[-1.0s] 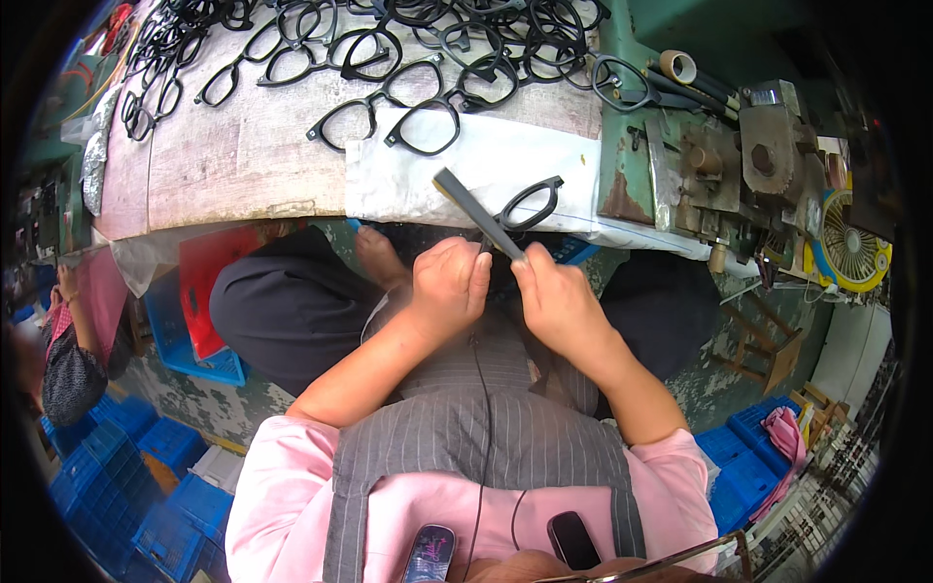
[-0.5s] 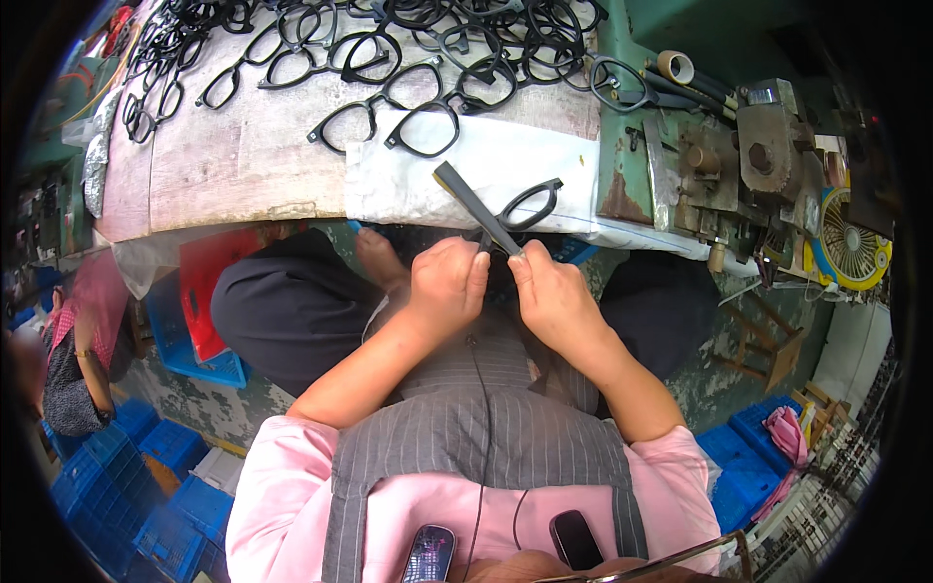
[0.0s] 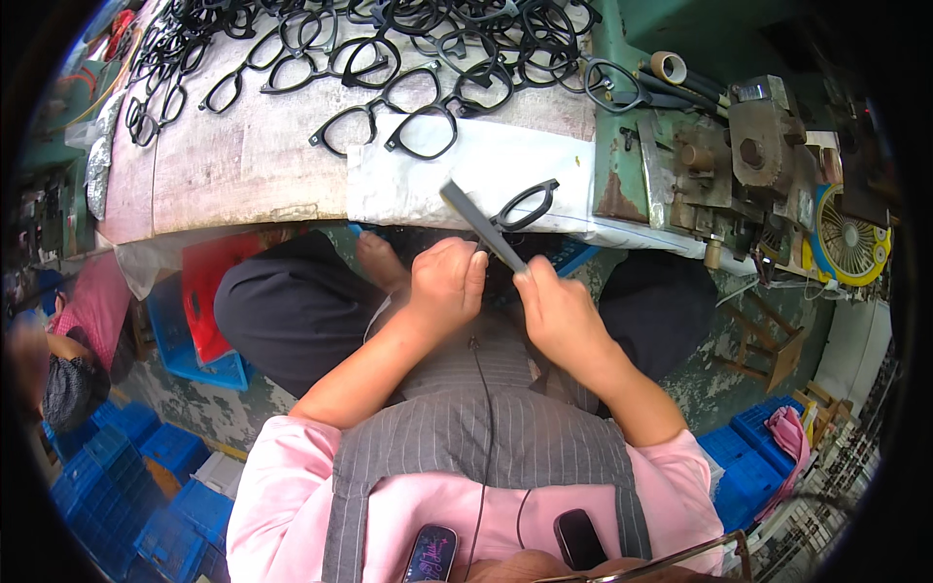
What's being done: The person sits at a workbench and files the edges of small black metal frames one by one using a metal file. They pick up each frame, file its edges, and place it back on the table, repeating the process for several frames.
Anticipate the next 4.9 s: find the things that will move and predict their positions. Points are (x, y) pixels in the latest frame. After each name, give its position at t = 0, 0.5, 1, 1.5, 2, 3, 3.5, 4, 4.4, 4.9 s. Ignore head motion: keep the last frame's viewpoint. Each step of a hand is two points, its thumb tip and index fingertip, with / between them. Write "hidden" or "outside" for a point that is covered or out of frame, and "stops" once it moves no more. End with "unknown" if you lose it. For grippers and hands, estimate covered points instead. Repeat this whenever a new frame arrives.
dark gray hand file: (493, 238) (516, 241) (521, 245) (506, 244) (485, 236) (485, 229) (479, 238) (460, 223) (462, 226) (500, 241)
left hand: (486, 254)/(479, 260) (475, 250)/(474, 246) (482, 249)/(479, 252) (488, 257)/(480, 253) (487, 256)/(478, 254) (481, 252)/(476, 255) (476, 244)/(469, 252) (467, 240)/(463, 246) stops
right hand: (517, 281)/(535, 285) (536, 279)/(524, 306) (546, 267)/(524, 302) (530, 267)/(502, 291) (509, 270)/(524, 277) (507, 264)/(529, 272) (506, 268)/(523, 270) (491, 264)/(510, 264) (490, 267)/(509, 267) (505, 261)/(520, 263)

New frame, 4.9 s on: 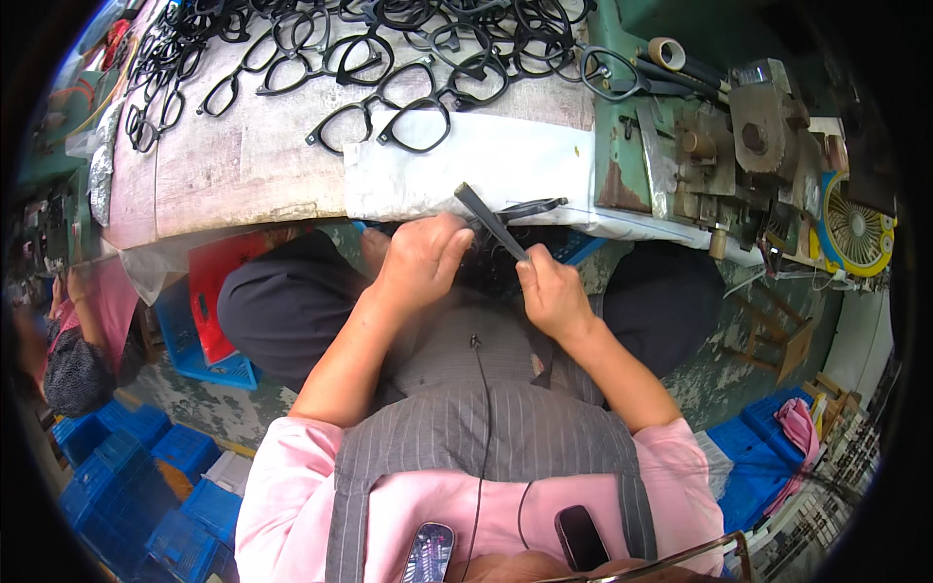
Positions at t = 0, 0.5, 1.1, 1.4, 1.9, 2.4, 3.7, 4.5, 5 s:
dark gray hand file: (501, 235) (478, 222) (503, 237) (582, 234) (562, 216) (559, 216) (499, 238) (508, 247) (510, 249)
black eyeglass frame: (493, 217) (492, 217) (493, 217) (497, 239) hidden hidden hidden hidden hidden
black eyeglass frame: (445, 95) (445, 95) (445, 95) (445, 95) (443, 93) (447, 172) (487, 223) stops
left hand: (468, 234)/(459, 239) (471, 232)/(459, 239) (471, 236)/(459, 242) (479, 272)/(472, 261) (444, 139)/(432, 118) (408, 166)/(406, 183) (470, 245)/(462, 249) (482, 251)/(469, 258) (481, 250)/(471, 255)
right hand: (507, 255)/(523, 256) (502, 261)/(516, 261) (519, 267)/(528, 265) (571, 260)/(561, 257) (570, 241)/(545, 263) (572, 227)/(555, 262) (511, 259)/(525, 265) (515, 263)/(531, 268) (518, 263)/(530, 269)

